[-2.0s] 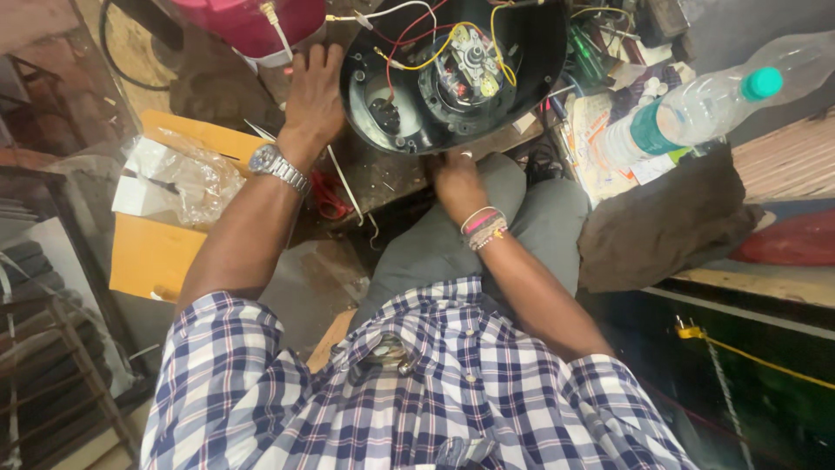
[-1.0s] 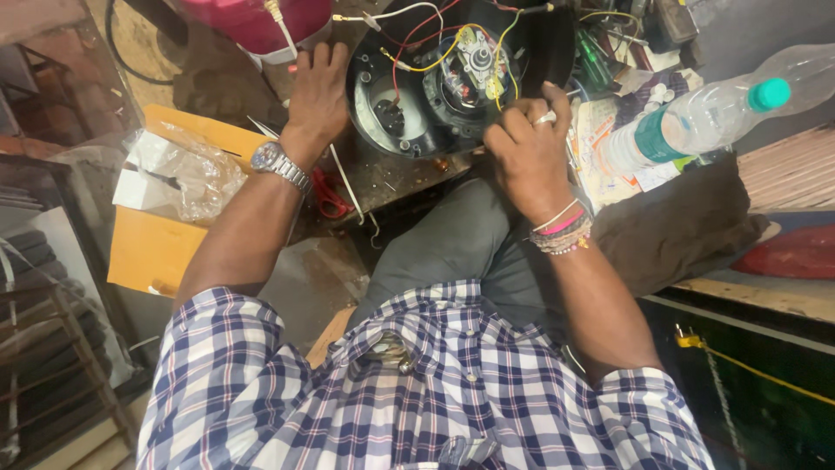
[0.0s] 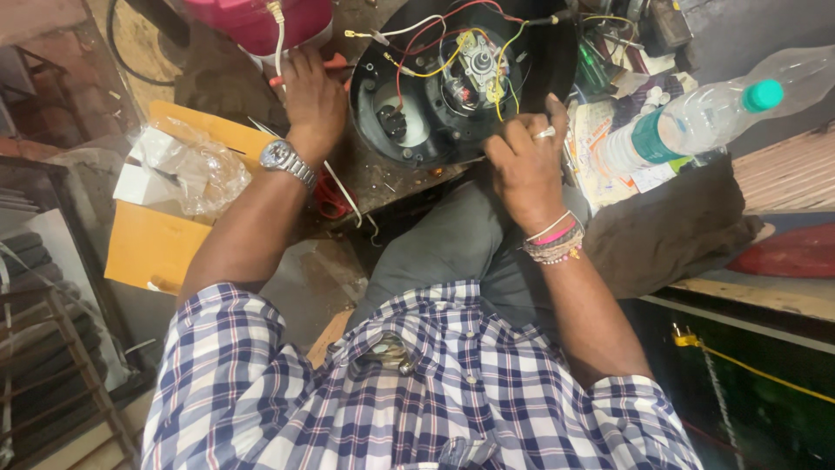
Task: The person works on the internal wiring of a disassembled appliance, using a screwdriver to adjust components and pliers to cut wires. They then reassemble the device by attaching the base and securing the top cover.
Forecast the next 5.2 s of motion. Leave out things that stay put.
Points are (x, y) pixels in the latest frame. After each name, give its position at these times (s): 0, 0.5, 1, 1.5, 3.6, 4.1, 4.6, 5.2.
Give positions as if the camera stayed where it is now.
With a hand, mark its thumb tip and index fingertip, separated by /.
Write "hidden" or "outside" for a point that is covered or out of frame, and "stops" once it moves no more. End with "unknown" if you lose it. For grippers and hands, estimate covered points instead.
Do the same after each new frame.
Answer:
black appliance housing with motor and wires: (462, 81) (458, 85) (448, 76) (444, 82) hidden hidden (430, 83) (437, 71)
red-handled combination pliers: (316, 68) (320, 89) hidden hidden (344, 151) stops
left hand: (335, 87)/(319, 75) (339, 109)/(334, 92) (372, 124)/(373, 101) (332, 36)/(330, 34) unknown
right hand: (498, 150)/(493, 149) (485, 158)/(481, 142) (459, 189)/(467, 170) (523, 132)/(528, 122) unknown

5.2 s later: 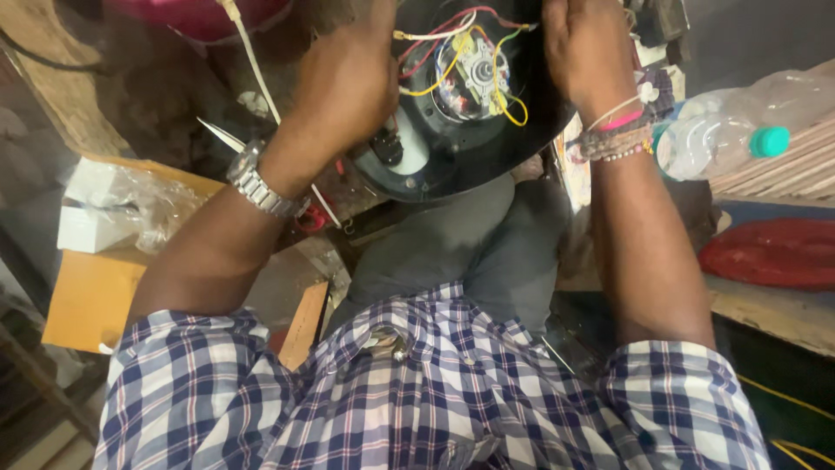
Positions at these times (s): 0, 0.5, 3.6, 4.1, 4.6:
black appliance housing with motor and wires: (459, 94) (457, 93) (448, 109) (447, 99) (449, 96)
left hand: (386, 60)/(387, 7) (398, 51)/(383, 26) (297, 91)/(342, 58) (347, 100)/(349, 62) (308, 116)/(307, 96)
right hand: outside/(560, 9) (553, 20)/(557, 23) unknown

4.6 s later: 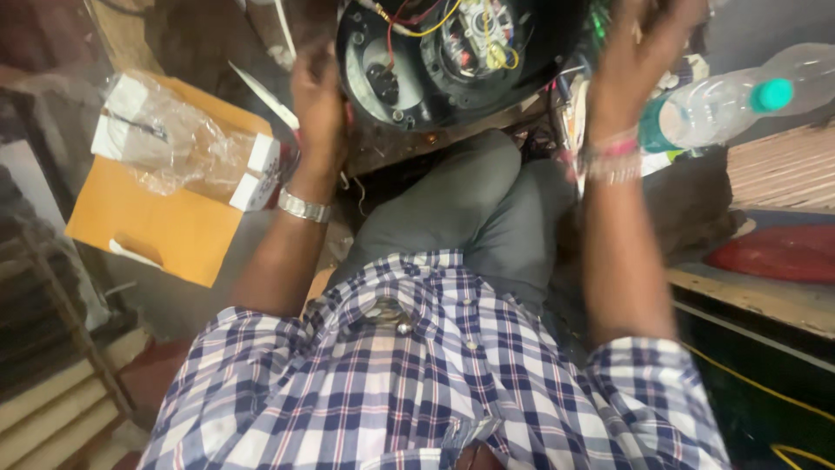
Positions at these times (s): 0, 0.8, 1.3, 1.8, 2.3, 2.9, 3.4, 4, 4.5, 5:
black appliance housing with motor and wires: (459, 50) (453, 63) (455, 68) (455, 67) (459, 67) (455, 69) (450, 61) (465, 64) (467, 69) (463, 58)
orange-handled screwdriver: hidden (434, 159) (480, 188) (520, 183) (531, 183) (537, 185) (540, 182) (520, 175) (523, 178) (467, 167)
left hand: (328, 54)/(329, 42) (398, 115)/(395, 94) (400, 132)/(393, 100) (388, 135)/(401, 124) (396, 122)/(418, 115) (402, 122)/(421, 115) (410, 124)/(428, 115) (410, 129)/(425, 121) (411, 134)/(423, 129) (400, 104)/(381, 61)
right hand: outside (429, 168)/(440, 151) (498, 213)/(508, 197) (553, 202)/(567, 185) (571, 202)/(582, 186) (579, 201)/(587, 185) (554, 198)/(583, 185) (525, 192)/(556, 172) (528, 193)/(558, 175) (472, 196)/(472, 188)

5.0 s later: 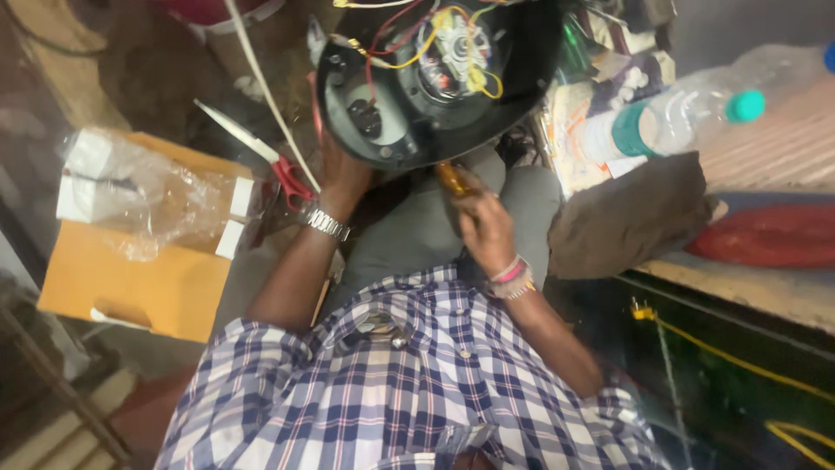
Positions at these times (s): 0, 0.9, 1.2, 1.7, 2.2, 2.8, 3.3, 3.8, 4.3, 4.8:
blue-handled long-nose pliers: hidden hidden hidden (552, 60) (547, 196) (465, 227) (464, 229) (462, 236) (463, 237) (455, 245)
left hand: (377, 123)/(352, 84) (370, 138)/(368, 108) (373, 134)/(372, 104) (383, 167)/(378, 158) (406, 185)/(413, 180) (417, 161)/(437, 153) (424, 168)/(439, 163) (427, 174)/(435, 172) (423, 173)/(432, 174) (473, 269)/(499, 245)
right hand: (461, 208)/(461, 201) (536, 127)/(544, 120) (532, 88)/(553, 75) (551, 69)/(556, 73) (544, 257)/(535, 235) (475, 258)/(465, 253) (475, 259)/(468, 258) (473, 258)/(464, 264) (477, 255)/(464, 261) (487, 264)/(480, 271)

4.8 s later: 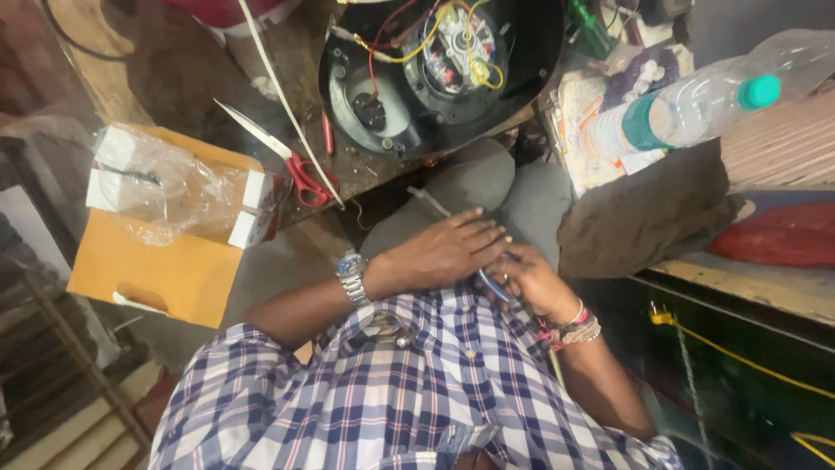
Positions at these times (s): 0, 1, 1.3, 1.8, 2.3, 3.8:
blue-handled long-nose pliers: (463, 242) (663, 95) (603, 36) (545, 17) (539, 20) (546, 21)
right hand: (495, 261)/(488, 269) outside/(791, 104) (740, 3)/outside outside outside (556, 1)/outside

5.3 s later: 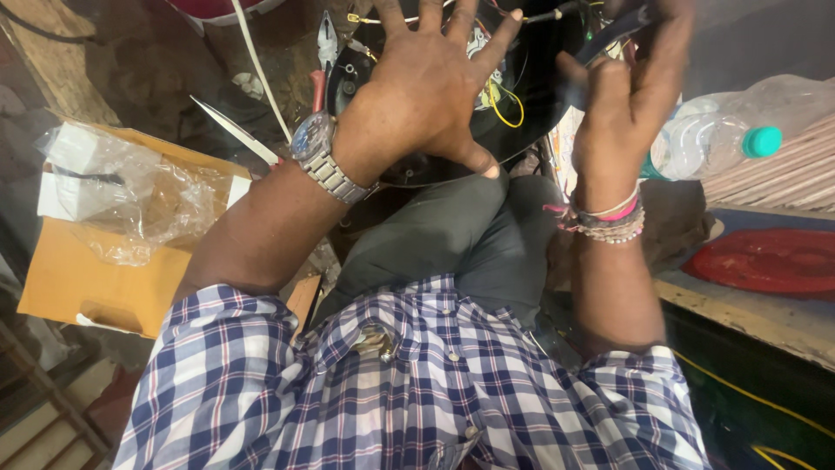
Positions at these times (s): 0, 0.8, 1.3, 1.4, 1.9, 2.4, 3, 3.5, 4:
blue-handled long-nose pliers: (594, 55) (586, 55) (588, 55) (591, 55) (579, 56) (572, 64) (576, 30) (582, 30) (603, 62)
right hand: (610, 65)/outside (598, 68)/outside (602, 65)/(644, 5) (605, 63)/(646, 2) (588, 64)/outside (584, 68)/(618, 7) (607, 16)/outside (613, 14)/outside (636, 42)/outside

